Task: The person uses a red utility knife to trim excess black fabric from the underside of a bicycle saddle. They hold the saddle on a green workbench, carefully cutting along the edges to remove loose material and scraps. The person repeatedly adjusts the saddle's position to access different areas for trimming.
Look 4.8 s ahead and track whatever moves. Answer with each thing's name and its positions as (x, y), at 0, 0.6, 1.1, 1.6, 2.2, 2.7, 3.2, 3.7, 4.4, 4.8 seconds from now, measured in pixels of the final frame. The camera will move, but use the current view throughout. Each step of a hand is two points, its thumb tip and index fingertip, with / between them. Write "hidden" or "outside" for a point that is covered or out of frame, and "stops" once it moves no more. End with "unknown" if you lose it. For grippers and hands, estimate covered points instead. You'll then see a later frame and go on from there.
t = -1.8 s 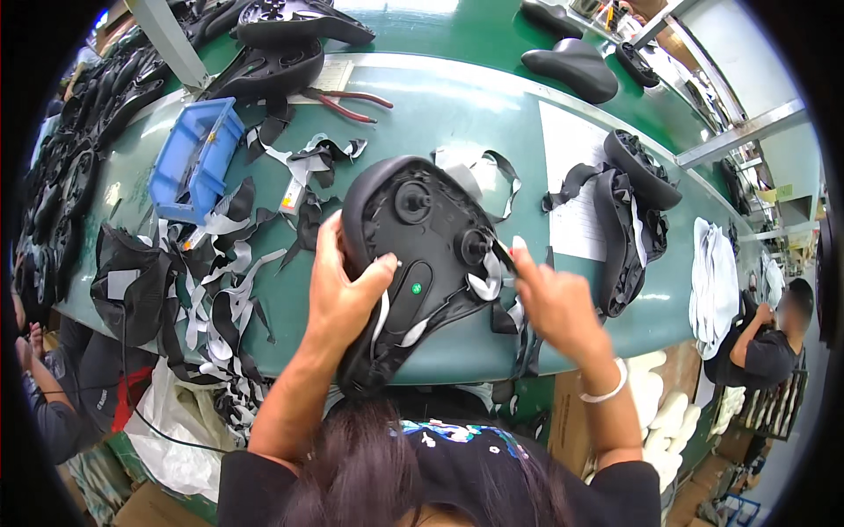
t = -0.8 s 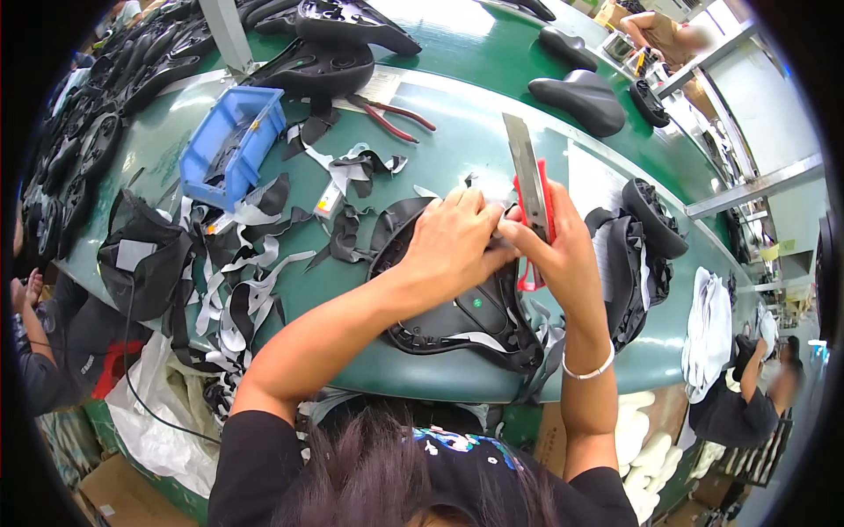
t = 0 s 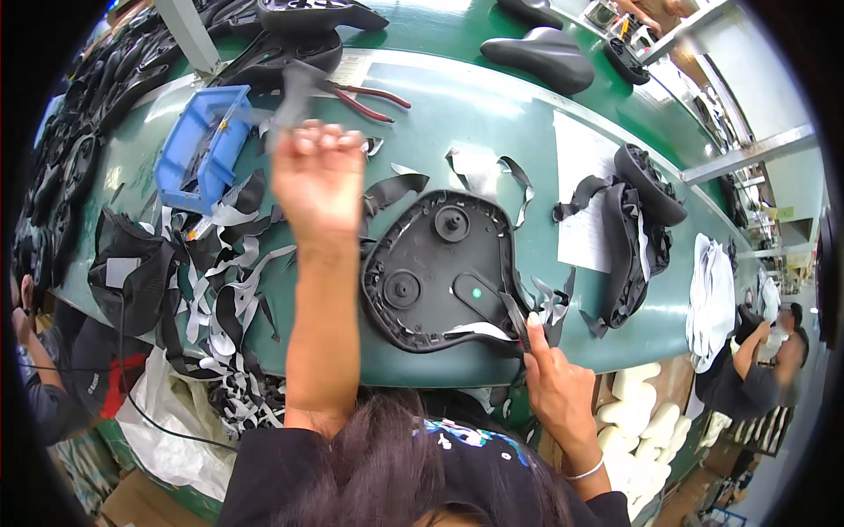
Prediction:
red utility knife: (521, 327) (621, 95) (595, 79) (583, 17) (523, 12) (439, 327) (526, 264) (504, 352) (514, 252) (502, 287)
black bicycle saddle: (442, 274) (423, 9) outside outside outside outside hidden hidden hidden hidden
black bicycle saddle: (543, 58) (543, 58) (533, 58) (565, 138) stops
black bicycle saddle: (530, 9) (530, 9) (530, 9) (530, 9) outside (477, 204) (431, 250) (410, 280) (399, 306) (418, 298)
black and gray fabric strip: (287, 103) (271, 148) stops
black and gray fabric strip: hidden hidden hidden hidden hidden hidden hidden hidden (482, 249) (473, 228)
left hand: (287, 135)/(306, 146) (423, 90)/(419, 100) (470, 141)/(464, 144) (472, 139)/(470, 142) (488, 163)/(485, 165) (433, 118)/(453, 139) (453, 180)/(449, 182) (389, 220)/(385, 217) (468, 272)/(465, 250) (455, 220)/(447, 245)
right hand: (527, 355)/(529, 312) (602, 97)/(609, 87) (581, 80)/(580, 71) (562, 12)/(567, 6) outside (470, 311)/(450, 291) (539, 288)/(528, 249) (509, 372)/(518, 335) (512, 286)/(530, 233) (516, 330)/(510, 284)

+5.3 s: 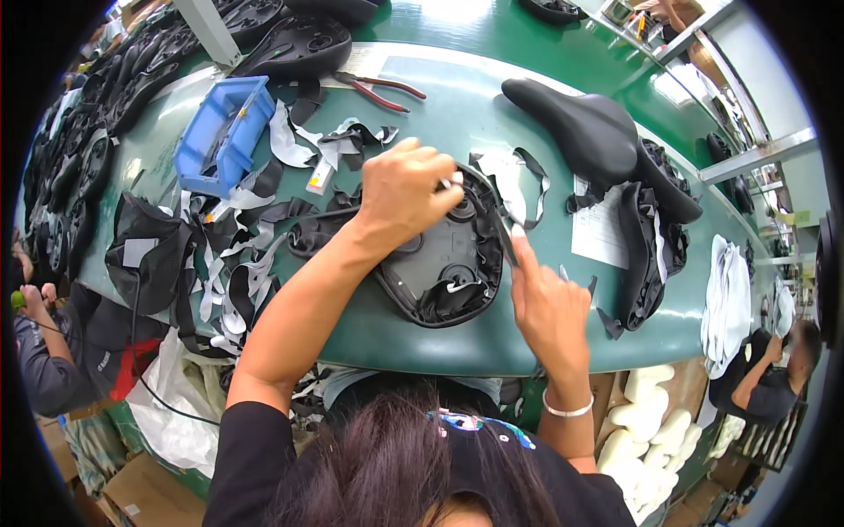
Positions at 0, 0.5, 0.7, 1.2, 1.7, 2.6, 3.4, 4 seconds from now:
red utility knife: (508, 246) (485, 243) (537, 291) (544, 322) (597, 320) (498, 4) (554, 259) (529, 295)
black bicycle saddle: (429, 257) (454, 311) (459, 317) (459, 317) (445, 299) outside stops
black bicycle saddle: (551, 9) (551, 9) (551, 9) (551, 9) (551, 9) outside (465, 223) (449, 240)
black and gray fabric strip: (464, 187) (350, 224) (268, 211) (509, 197) hidden hidden hidden hidden
left hand: (454, 176)/(443, 173) (327, 181)/(370, 237) (176, 140)/(192, 206) (513, 145)/(521, 175) (439, 228)/(426, 220) (485, 199)/(473, 209) (459, 174)/(462, 175) (457, 182)/(450, 175)
right hand: (520, 285)/(516, 242) (544, 254)/(512, 235) (564, 321)/(544, 288) (555, 353)/(552, 314) (589, 329)/(614, 299) (487, 0)/outside (543, 281)/(553, 245) (532, 323)/(536, 282)

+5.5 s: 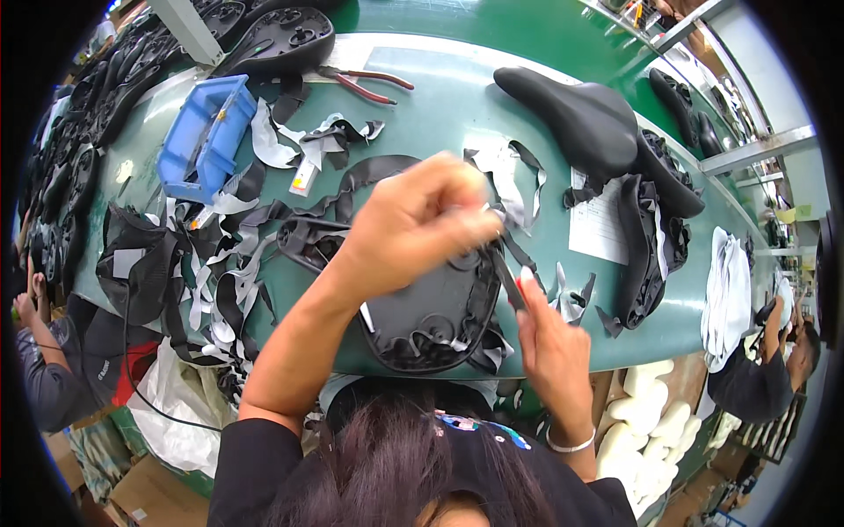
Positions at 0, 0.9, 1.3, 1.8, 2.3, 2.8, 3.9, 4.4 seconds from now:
red utility knife: (512, 283) (537, 302) (521, 270) (535, 311) (549, 278) (509, 353) (607, 54) (590, 83)
black bicycle saddle: (419, 300) (420, 307) (420, 307) (420, 307) (400, 244) outside stops
black bicycle saddle: (673, 103) (673, 103) (673, 103) (673, 103) (673, 103) (673, 103) (621, 60) (515, 50)
black and gray fabric strip: (491, 221) (204, 240) (472, 241) (359, 149) hidden hidden hidden hidden
left hand: (458, 200)/(454, 207) (106, 175)/(131, 247) (474, 161)/(466, 191) (347, 158)/(322, 142) (484, 276)/(460, 278) (447, 264)/(440, 270) (486, 167)/(481, 167) (419, 96)/(450, 108)
right hand: (522, 317)/(529, 272) (558, 314)/(540, 277) (540, 295)/(524, 251) (505, 331)/(552, 280) (541, 290)/(563, 242) (520, 374)/(522, 331) (595, 45)/(604, 45) (578, 76)/(574, 75)

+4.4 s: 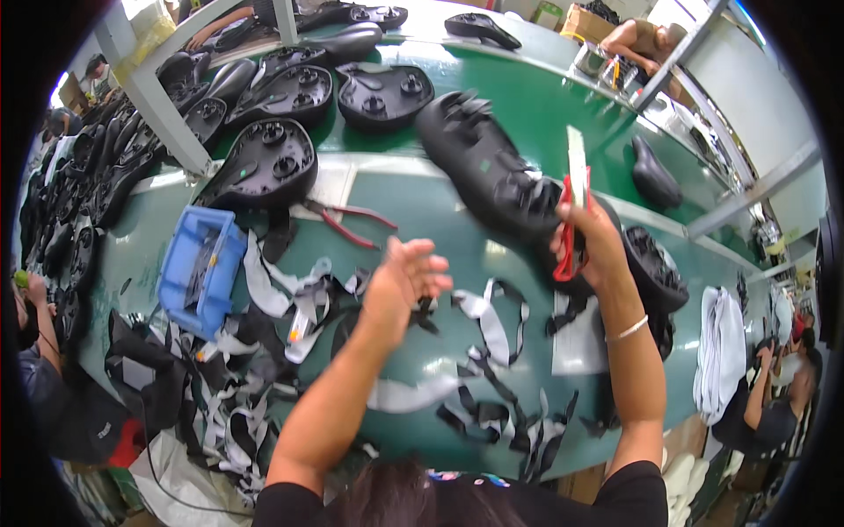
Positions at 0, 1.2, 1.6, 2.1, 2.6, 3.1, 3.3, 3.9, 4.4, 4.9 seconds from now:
red utility knife: (574, 211) (529, 439) (566, 373) (491, 388) (504, 405) (502, 468) (540, 432) (499, 397) (499, 443) (490, 407)
black bicycle saddle: (498, 178) (393, 435) (419, 429) (419, 443) (415, 430) (421, 440) (418, 442) (411, 438) (411, 428) (411, 428)
black and gray fabric strip: hidden (465, 416) (511, 377) (464, 376) (330, 270) (341, 307) stops
left hand: (404, 246)/(436, 252) (358, 396)/(354, 369) (405, 409)/(384, 372) (450, 380)/(444, 395) (419, 341)/(403, 322) (427, 378)/(406, 372) (427, 382)/(404, 375) (470, 402)/(470, 392) (418, 347)/(407, 345) (226, 356)/(249, 391)
right hand: (561, 206)/(557, 201) (502, 451)/(535, 415) (524, 395)/(555, 351) (515, 415)/(502, 388) (523, 431)/(518, 401) (507, 484)/(514, 451) (511, 451)/(536, 412) (489, 425)/(504, 380) (517, 459)/(509, 427) (530, 428)/(501, 405)

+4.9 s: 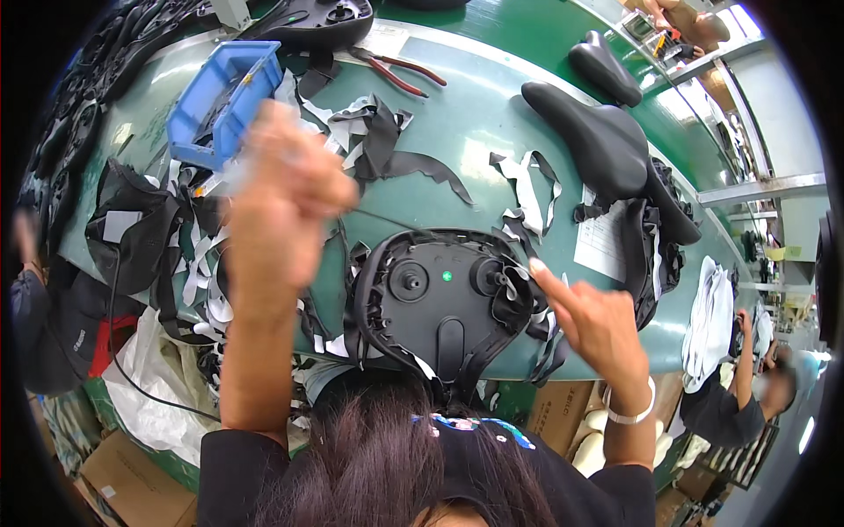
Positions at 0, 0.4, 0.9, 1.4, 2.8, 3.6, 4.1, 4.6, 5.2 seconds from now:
red utility knife: (524, 270) (551, 300) (518, 336) (539, 236) (565, 278) (538, 35) (486, 305) (554, 282) (516, 360)
black bicycle saddle: (442, 303) (455, 306) (500, 296) (460, 293) (497, 272) outside stops
black bicycle saddle: (604, 70) (604, 70) (604, 70) (604, 70) (604, 70) (507, 2) (532, 159) (472, 248) (443, 284)
left hand: (263, 114)/(275, 167) (410, 318)/(394, 285) (500, 331)/(446, 256) (433, 301)/(384, 232) (458, 202)/(436, 213) (510, 169)/(503, 168) (456, 100)/(491, 133) (483, 181)/(472, 175) (416, 208)/(398, 197)
right hand: (560, 304)/(538, 266) (564, 319)/(560, 280) (510, 359)/(528, 326) (536, 264)/(576, 220) (563, 284)/(574, 262) (528, 22)/(540, 23) (527, 295)/(509, 274) (559, 306)/(570, 268) (518, 375)/(537, 336)

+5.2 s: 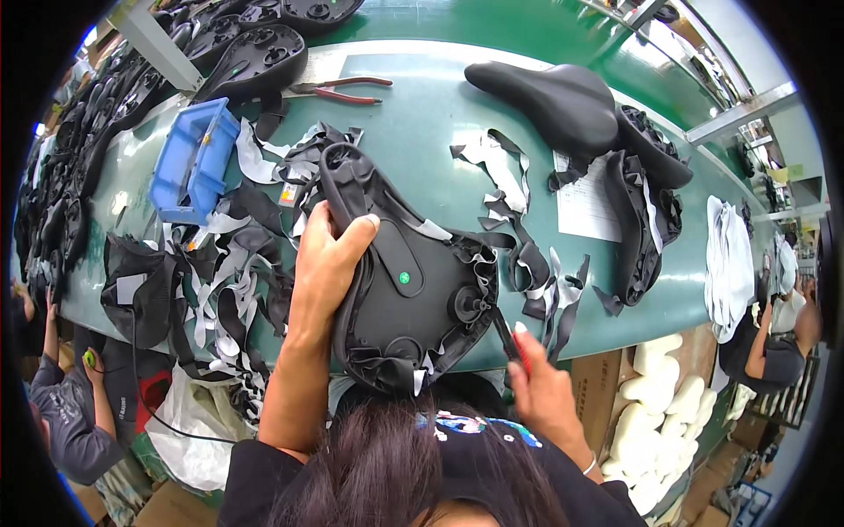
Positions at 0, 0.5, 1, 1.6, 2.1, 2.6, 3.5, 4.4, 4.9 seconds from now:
red utility knife: (512, 345) (637, 216) (528, 273) (487, 260) (536, 190) (545, 189) (473, 258) (493, 276) (500, 299)
black bicycle saddle: (409, 283) (387, 296) (395, 300) (370, 274) (382, 261) (385, 255) (395, 311) stops
black and gray fabric strip: hidden hidden hidden hidden hidden (439, 223) (401, 203) (346, 210) (396, 234)
left hand: (370, 217)/(360, 211) (332, 249)/(302, 221) (451, 252)/(434, 252) (469, 211)/(455, 215) (453, 215)/(443, 180) (442, 185)/(421, 189) (387, 146)/(394, 158) (277, 121)/(304, 164) (354, 174)/(367, 184)
right hand: (517, 360)/(527, 317) (604, 210)/(629, 189) (535, 293)/(535, 251) (501, 285)/(494, 235) (515, 211)/(549, 164) (516, 212)/(547, 168) (502, 286)/(492, 236) (525, 297)/(490, 255) (524, 332)/(514, 283)

